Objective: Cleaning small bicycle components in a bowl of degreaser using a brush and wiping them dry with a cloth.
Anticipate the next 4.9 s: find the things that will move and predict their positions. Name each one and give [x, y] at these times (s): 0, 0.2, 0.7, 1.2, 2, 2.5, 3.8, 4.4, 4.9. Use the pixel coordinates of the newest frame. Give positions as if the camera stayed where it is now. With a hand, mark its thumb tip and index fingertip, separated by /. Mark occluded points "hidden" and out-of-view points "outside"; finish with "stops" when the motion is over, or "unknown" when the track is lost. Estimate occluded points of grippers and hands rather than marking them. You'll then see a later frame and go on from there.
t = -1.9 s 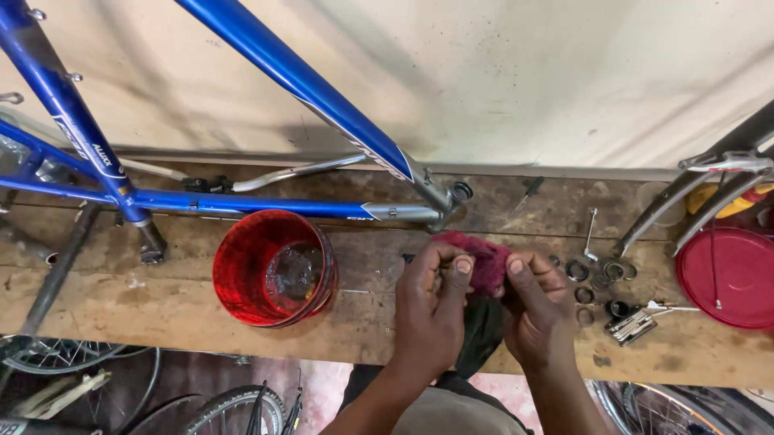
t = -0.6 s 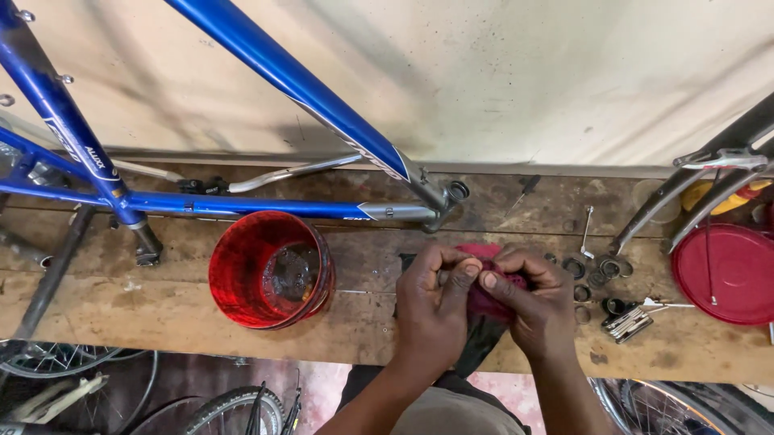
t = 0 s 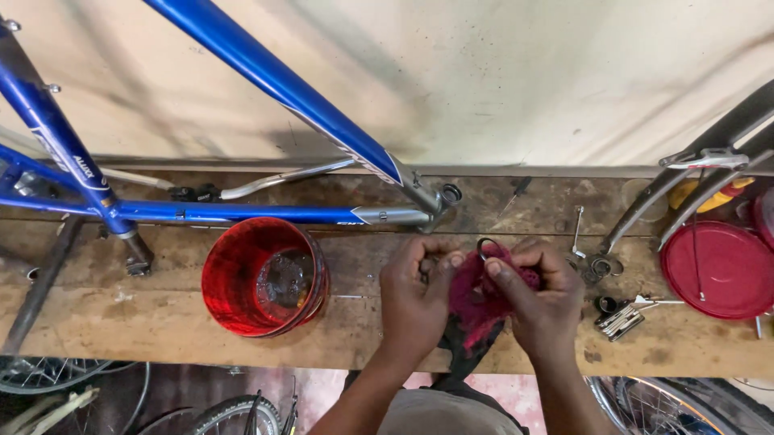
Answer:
magenta knitted rag: [479, 294] [494, 237] [493, 290] [493, 305] [484, 321] [484, 303] [478, 309] [496, 325] [499, 297]
silver metal headset ring: [489, 250] [471, 255] [480, 260] [485, 269] [485, 283] [470, 287] [471, 295] [488, 286] [480, 282]
left hand: [455, 252]/[456, 252] [480, 266]/[479, 263] [474, 269]/[480, 265] [479, 284]/[474, 286] [471, 290]/[477, 297] [460, 292]/[463, 305] [461, 291]/[461, 310] [472, 288]/[490, 308] [480, 297]/[477, 313]
right hand: [492, 265]/[510, 274] [480, 274]/[487, 282] [517, 265]/[521, 260] [499, 281]/[509, 281] [507, 291]/[501, 291] [487, 286]/[486, 295] [487, 292]/[487, 300] [513, 287]/[505, 286] [501, 288]/[497, 299]

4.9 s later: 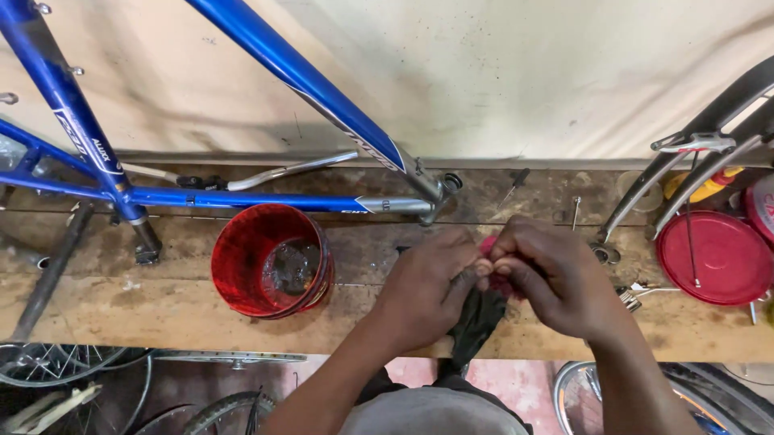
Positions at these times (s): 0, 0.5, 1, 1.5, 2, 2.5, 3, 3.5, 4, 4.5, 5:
magenta knitted rag: [497, 268] [498, 267] [490, 273] [475, 289] [531, 269] [492, 269] [508, 253] [495, 266] [430, 242] [482, 275] [534, 283]
silver metal headset ring: [480, 255] [474, 255] [454, 269] [440, 278] [429, 285] stops
left hand: [480, 270]/[477, 286] [466, 255]/[474, 271] [473, 252]/[491, 261] [449, 261]/[459, 274] [429, 256]/[427, 261] [491, 290]/[494, 282] [497, 313]/[521, 299] [500, 263]/[475, 235] [438, 233]/[454, 246] [448, 240]/[473, 242] [404, 269]/[396, 259]
right hand: [500, 258]/[496, 272] [507, 263]/[509, 258] [509, 266]/[486, 254] [464, 254]/[471, 240] [591, 210]/[559, 243] [529, 248]/[520, 240] [513, 226]/[514, 243] [478, 237]/[480, 236] [458, 302]/[439, 272] [490, 277]/[497, 275] [563, 282]/[568, 276]

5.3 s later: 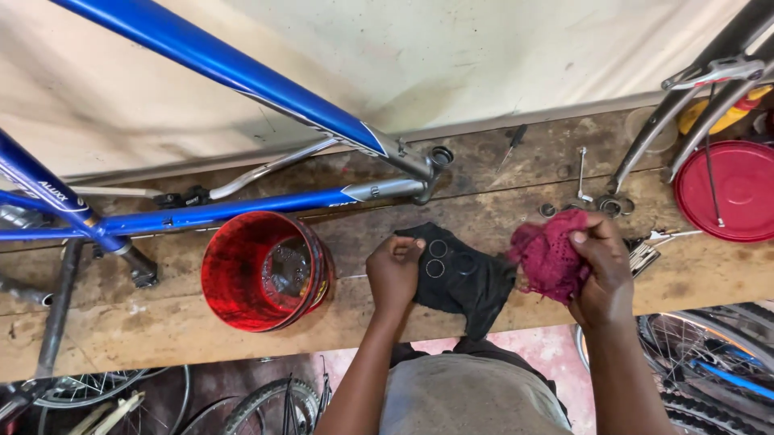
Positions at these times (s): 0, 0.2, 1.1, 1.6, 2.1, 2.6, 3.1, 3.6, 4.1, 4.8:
magenta knitted rag: [551, 254] [520, 261] [511, 276] [535, 285] [535, 283] [536, 293] [536, 282] [544, 284] [539, 293] [536, 291]
thin dark metal ring: [408, 247] [455, 232] [514, 235] [525, 240] [536, 245] [532, 260] [537, 240] [536, 251] [532, 246] [530, 244]
left hand: [420, 241]/[417, 243] [451, 227]/[451, 227] [504, 241]/[503, 249] [511, 259]/[510, 262] [521, 264]/[516, 249] [514, 262]/[516, 267] [531, 259]/[535, 261] [525, 265]/[522, 274] [515, 255]/[525, 267] [514, 256]/[524, 268]
right hand: [575, 240]/[572, 228] [532, 238]/[541, 235] [510, 245]/[510, 235] [536, 257]/[541, 267] [545, 251]/[543, 241] [541, 263]/[536, 260] [548, 247]/[534, 231] [552, 255]/[541, 240] [548, 261]/[536, 247] [545, 259]/[534, 241]

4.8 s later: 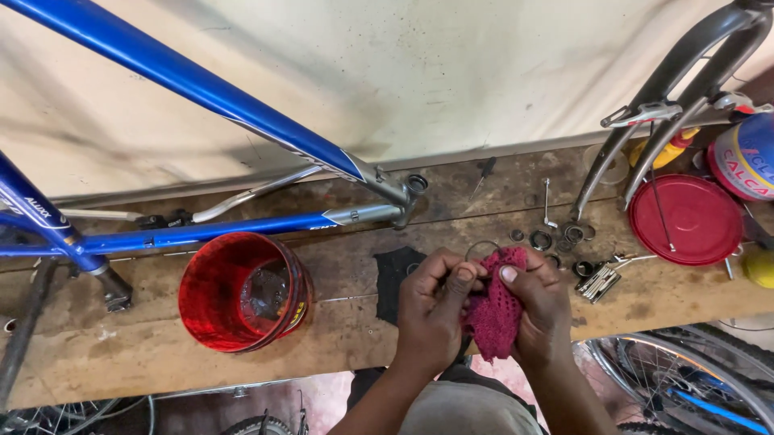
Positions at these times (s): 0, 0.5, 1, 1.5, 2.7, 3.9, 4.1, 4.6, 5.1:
magenta knitted rag: [496, 303] [525, 263] [488, 264] [486, 271] [467, 259] [472, 264] [484, 272] [479, 294] [488, 300]
thin dark metal ring: [483, 254] [483, 275] [479, 246] hidden hidden hidden [453, 262] [472, 263] [487, 270]
left hand: [470, 266]/[481, 278] [466, 276]/[475, 293] [467, 254]/[469, 266] [467, 255]/[470, 259] [456, 246]/[456, 252] [443, 268]/[446, 272] [437, 265]/[444, 272] [456, 268]/[461, 279] [476, 279]/[483, 282]
right hand: [503, 272]/[494, 257] [550, 234]/[535, 217] [506, 257]/[505, 232] [498, 241]/[508, 243] [497, 261]/[496, 252] [499, 256]/[518, 258] [506, 262]/[521, 259] [480, 277]/[499, 277] [492, 279]/[491, 285]

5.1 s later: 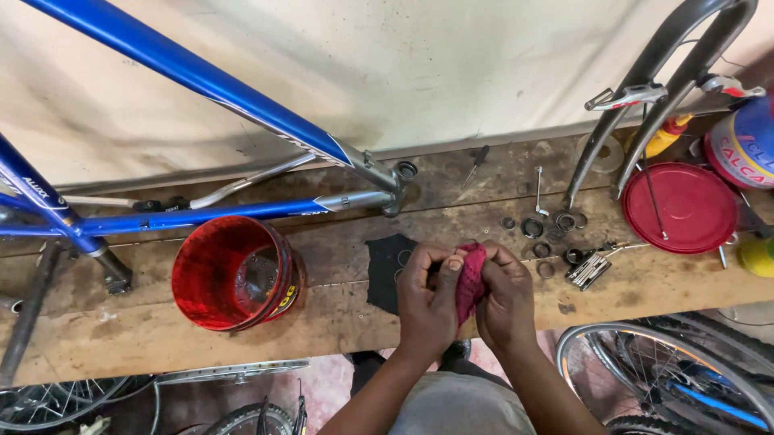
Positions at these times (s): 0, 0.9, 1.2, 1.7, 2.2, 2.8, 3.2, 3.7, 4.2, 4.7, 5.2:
magenta knitted rag: [469, 280] [465, 287] [461, 292] [448, 273] [440, 264] [460, 271] [457, 285] [457, 294] [460, 297] [456, 290] [476, 281]
thin dark metal ring: [467, 250] [453, 255] [448, 257] [434, 240] [439, 230] [459, 243] [453, 248] [451, 254] [449, 259] hidden hidden
left hand: [453, 257]/[461, 261] [449, 261]/[449, 253] [440, 264]/[441, 258] [429, 243]/[429, 251] [428, 238]/[430, 252] [447, 252]/[446, 273] [443, 267]/[445, 278] [434, 268]/[451, 281] [437, 279]/[453, 282] [435, 280]/[450, 307] [415, 269]/[437, 292]
right hand: [474, 260]/[472, 265] [469, 260]/[470, 265] [462, 264]/[467, 271] [458, 247]/[450, 241] [443, 261]/[444, 245] [463, 258]/[465, 262] [458, 265]/[462, 264] [454, 271]/[452, 271] [458, 270]/[457, 273] [452, 258]/[449, 275] [500, 267]/[481, 249]

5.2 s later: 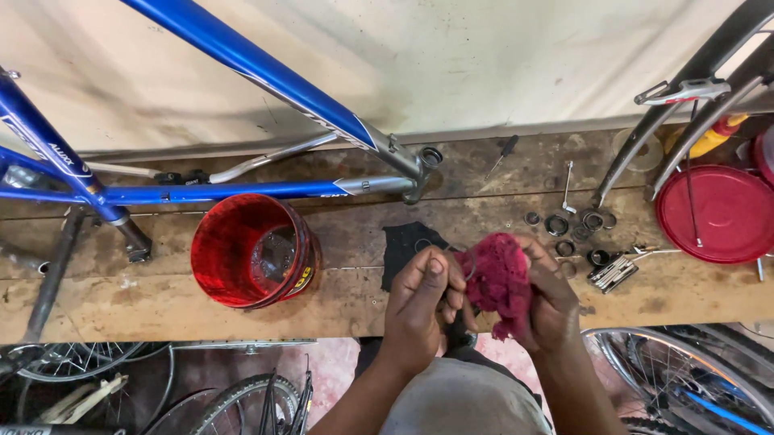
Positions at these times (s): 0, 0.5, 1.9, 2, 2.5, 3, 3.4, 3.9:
magenta knitted rag: [498, 278] [515, 274] [495, 284] [502, 291] [485, 292] [474, 286] stops
left hand: [439, 262]/[460, 287] [466, 269]/[479, 298] [476, 268]/[483, 304] [477, 267]/[483, 304] [465, 256]/[468, 247] [455, 253]/[457, 242] [448, 255]/[461, 232] [450, 242]/[461, 230]
right hand: [525, 265]/[505, 245] [564, 227]/[532, 246] [494, 260]/[482, 271] [509, 252]/[488, 272] [491, 265]/[475, 257] [470, 267]/[464, 264] [463, 267]/[463, 269] [476, 265]/[467, 264]

